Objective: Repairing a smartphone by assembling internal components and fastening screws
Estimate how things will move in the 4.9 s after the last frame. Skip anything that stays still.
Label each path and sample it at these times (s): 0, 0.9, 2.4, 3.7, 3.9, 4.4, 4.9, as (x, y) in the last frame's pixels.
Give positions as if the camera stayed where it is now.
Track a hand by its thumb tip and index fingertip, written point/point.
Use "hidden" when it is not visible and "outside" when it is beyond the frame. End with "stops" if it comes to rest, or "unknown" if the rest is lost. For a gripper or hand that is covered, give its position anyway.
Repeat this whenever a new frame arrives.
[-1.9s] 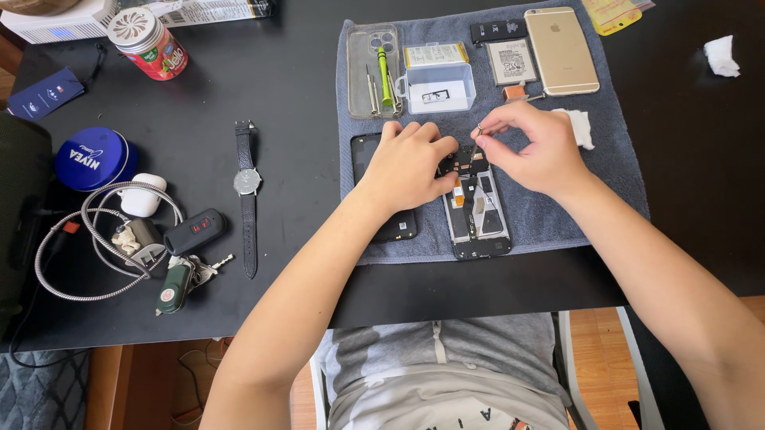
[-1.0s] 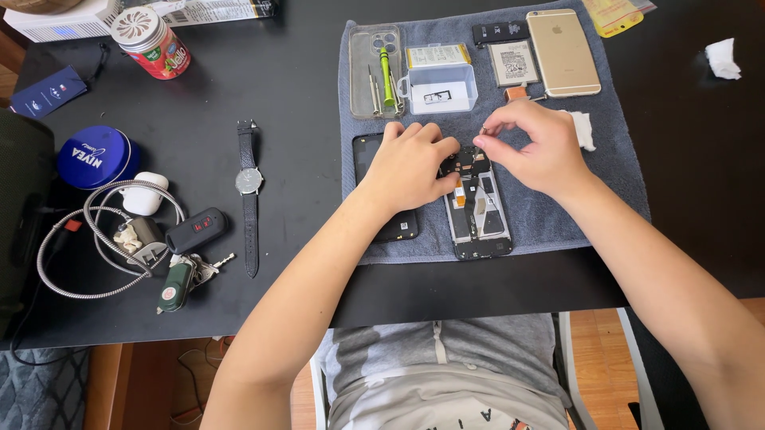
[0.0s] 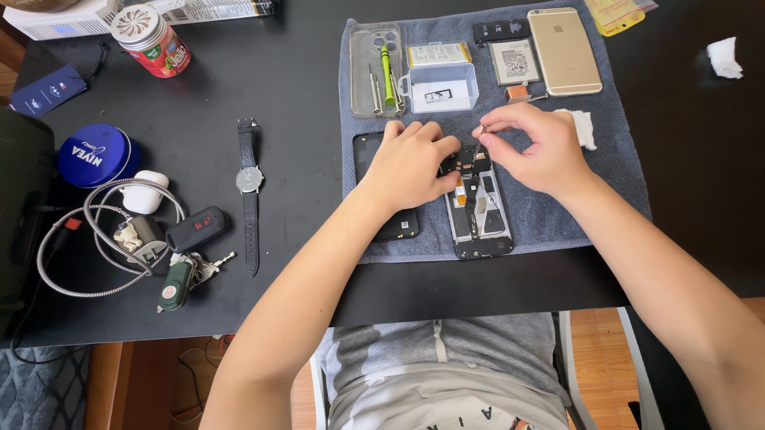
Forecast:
small silver precision screwdriver: (480, 139) (484, 136) (465, 147) stops
left hand: (455, 175)/(448, 157) (451, 176)/(446, 159) (440, 181)/(447, 160) stops
right hand: (480, 133)/(483, 125) (483, 134)/(490, 126) (463, 143)/(471, 137) stops

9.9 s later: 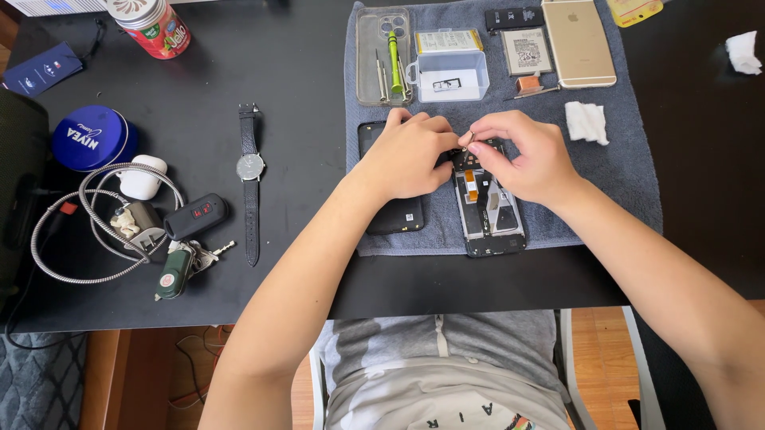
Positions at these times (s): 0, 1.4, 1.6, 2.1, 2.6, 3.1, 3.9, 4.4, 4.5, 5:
small silver precision screwdriver: (469, 143) (490, 117) (485, 118) (477, 123) (470, 128) (470, 127) (466, 115) (464, 124) stops
left hand: (447, 168)/(452, 155) (463, 170)/(460, 147) (463, 171)/(460, 138) (461, 177)/(454, 150) (463, 182)/(466, 106) (465, 184)/(468, 105) (464, 182)/(463, 93) (468, 179)/(465, 84) stops
right hand: (468, 143)/(469, 130) (488, 113)/(500, 99) (482, 114)/(495, 100) (477, 111)/(487, 101) (472, 116)/(480, 106) (475, 115)/(480, 104) (467, 104)/(472, 94) (469, 114)/(476, 102) (464, 115)/(475, 103) (465, 117)/(470, 106)

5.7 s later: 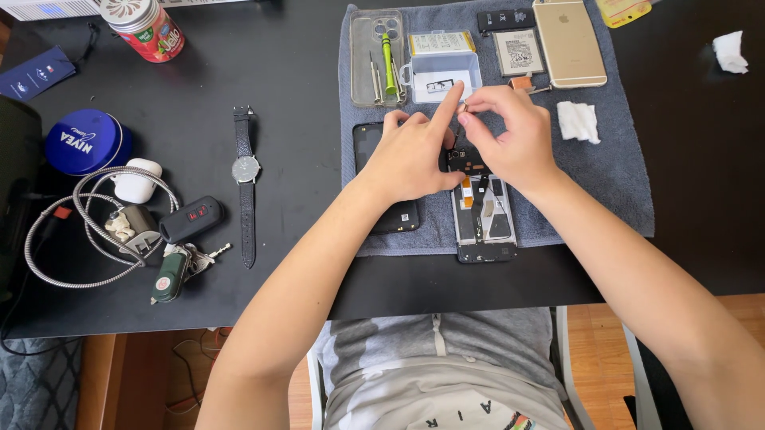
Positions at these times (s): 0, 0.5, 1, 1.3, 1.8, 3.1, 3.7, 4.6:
left hand: (457, 180)/(458, 87) (458, 181)/(458, 88) (458, 181)/(458, 88) (458, 181)/(457, 88) (459, 181)/(458, 87) (458, 181)/(458, 88) (458, 181)/(458, 88) (420, 151)/(423, 142)

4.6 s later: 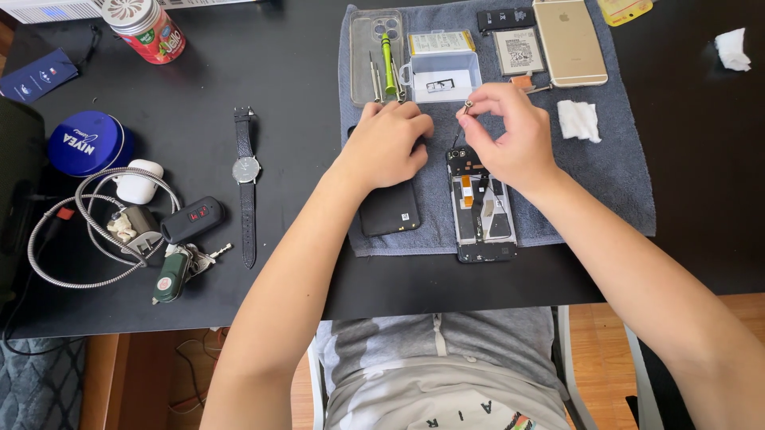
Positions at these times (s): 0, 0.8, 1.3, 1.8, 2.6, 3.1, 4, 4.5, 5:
left hand: (420, 151)/(423, 142) (422, 152)/(425, 144) (422, 153)/(425, 143) (422, 152)/(425, 144) (422, 152)/(425, 143) (423, 152)/(425, 143) (460, 177)/(462, 140) (458, 178)/(468, 130) (458, 177)/(469, 121)
right hand: (464, 115)/(470, 104) (459, 116)/(467, 105) (461, 115)/(466, 104) (461, 114)/(464, 102) (462, 113)/(469, 103) (467, 113)/(462, 100) (497, 132)/(491, 120) (484, 179)/(478, 147) (484, 177)/(479, 148)

